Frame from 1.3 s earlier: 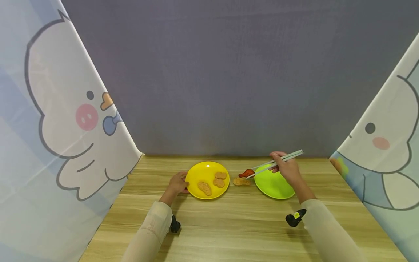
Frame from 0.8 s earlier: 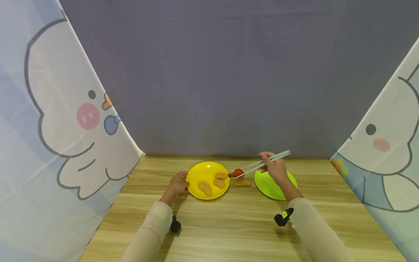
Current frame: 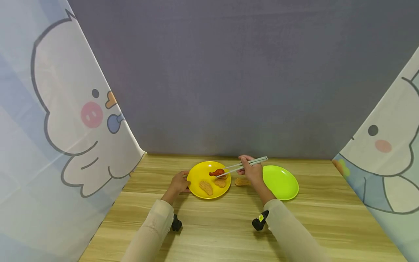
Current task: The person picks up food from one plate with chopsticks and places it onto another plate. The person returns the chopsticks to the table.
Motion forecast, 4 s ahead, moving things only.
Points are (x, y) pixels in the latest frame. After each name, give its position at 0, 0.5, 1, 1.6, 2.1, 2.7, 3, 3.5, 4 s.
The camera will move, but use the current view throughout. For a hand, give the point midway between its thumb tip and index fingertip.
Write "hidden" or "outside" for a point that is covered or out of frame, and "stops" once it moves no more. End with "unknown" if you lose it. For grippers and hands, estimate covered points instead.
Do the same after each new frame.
red toy chicken drumstick: (218, 173) (209, 176) stops
pair of silver chopsticks: (242, 167) (231, 170) (228, 172) (231, 171) (241, 172) (250, 188) (248, 198) (246, 214) (243, 219)
right hand: (241, 159) (230, 163) (226, 165) (230, 164) (237, 170) (243, 191) (243, 204) (242, 220) (242, 225)

